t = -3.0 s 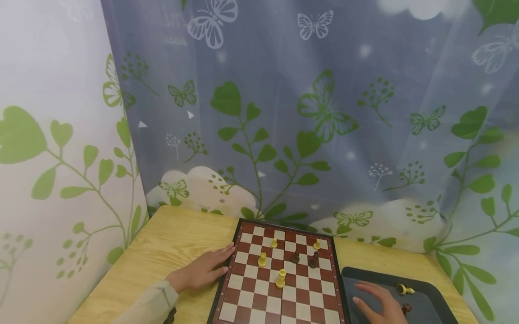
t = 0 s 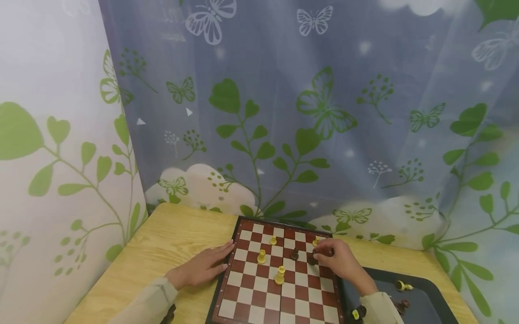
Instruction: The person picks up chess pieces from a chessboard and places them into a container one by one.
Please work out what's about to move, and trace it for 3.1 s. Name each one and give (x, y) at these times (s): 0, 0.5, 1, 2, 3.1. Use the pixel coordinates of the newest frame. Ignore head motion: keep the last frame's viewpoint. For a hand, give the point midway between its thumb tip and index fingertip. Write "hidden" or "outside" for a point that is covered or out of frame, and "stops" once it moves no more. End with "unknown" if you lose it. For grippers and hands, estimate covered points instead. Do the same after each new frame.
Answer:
tall dark brown chess piece: (312, 258) (313, 254) (322, 256) (343, 272) (367, 298)
right hand: (310, 248) (314, 240) (320, 246) (339, 263) (363, 284)

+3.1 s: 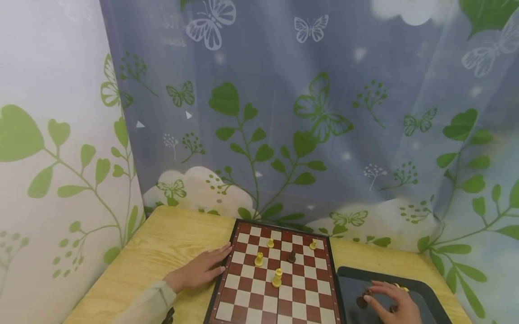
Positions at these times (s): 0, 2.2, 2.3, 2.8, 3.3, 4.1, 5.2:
tall dark brown chess piece: (363, 300) (376, 306) (376, 306) (380, 309) (354, 302) stops
right hand: (360, 286) (372, 291) (373, 290) (377, 291) (379, 292) (365, 288) (318, 254)

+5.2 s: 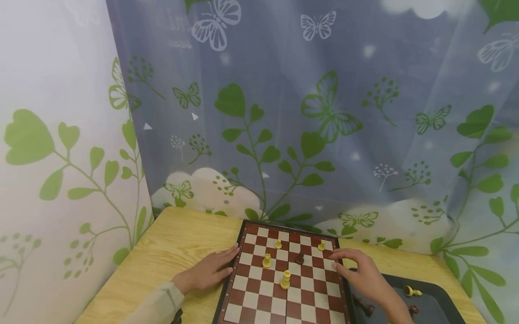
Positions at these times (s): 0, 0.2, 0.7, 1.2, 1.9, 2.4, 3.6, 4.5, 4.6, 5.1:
yellow chess pawn: (321, 246) (321, 246) (321, 246) (322, 246) (322, 246) (324, 245) (352, 275) (363, 296) (364, 296) (368, 301)
right hand: (326, 256) (327, 244) (324, 236) (319, 238) (319, 240) (321, 240) (346, 267) (358, 285) (358, 285) (362, 287)

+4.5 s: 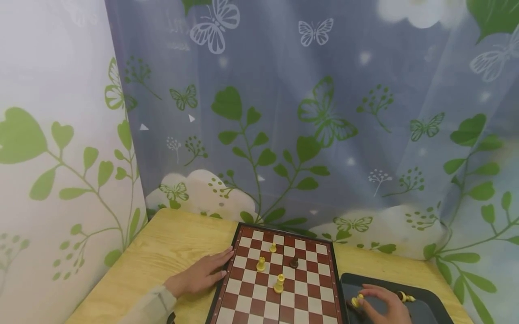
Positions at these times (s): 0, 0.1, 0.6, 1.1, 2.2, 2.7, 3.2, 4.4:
yellow chess pawn: (357, 301) (357, 301) (361, 306) (369, 307) (374, 308) (380, 310) (383, 313) (382, 321)
right hand: (351, 289) (352, 289) (355, 291) (364, 293) (369, 295) (373, 298) (376, 301) (374, 305)

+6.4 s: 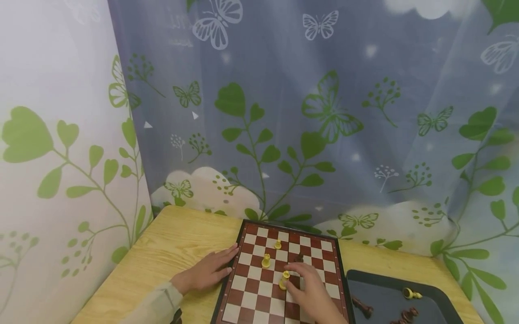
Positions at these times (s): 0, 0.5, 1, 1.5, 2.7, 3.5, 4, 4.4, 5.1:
yellow chess queen: (284, 280) (284, 280) (283, 280) (286, 273) (340, 288) (366, 305) (370, 306) (371, 304) (367, 299)
right hand: (281, 268) (281, 270) (281, 271) (283, 263) (337, 273) (360, 284) (364, 286) (364, 284) (362, 281)

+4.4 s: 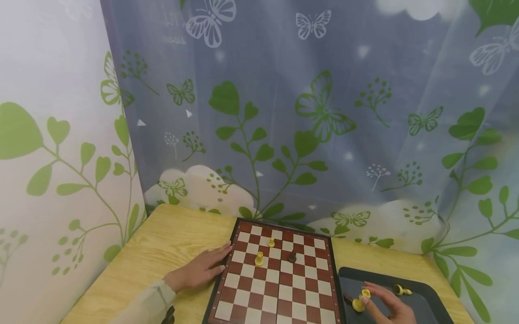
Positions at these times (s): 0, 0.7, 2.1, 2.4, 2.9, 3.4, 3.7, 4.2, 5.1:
yellow chess queen: (362, 301) (358, 296) (380, 305) (379, 306) (375, 307) (372, 306) stops
right hand: (356, 281) (354, 279) (375, 289) (374, 292) (371, 294) (370, 293) (371, 292) (366, 287) (303, 261)

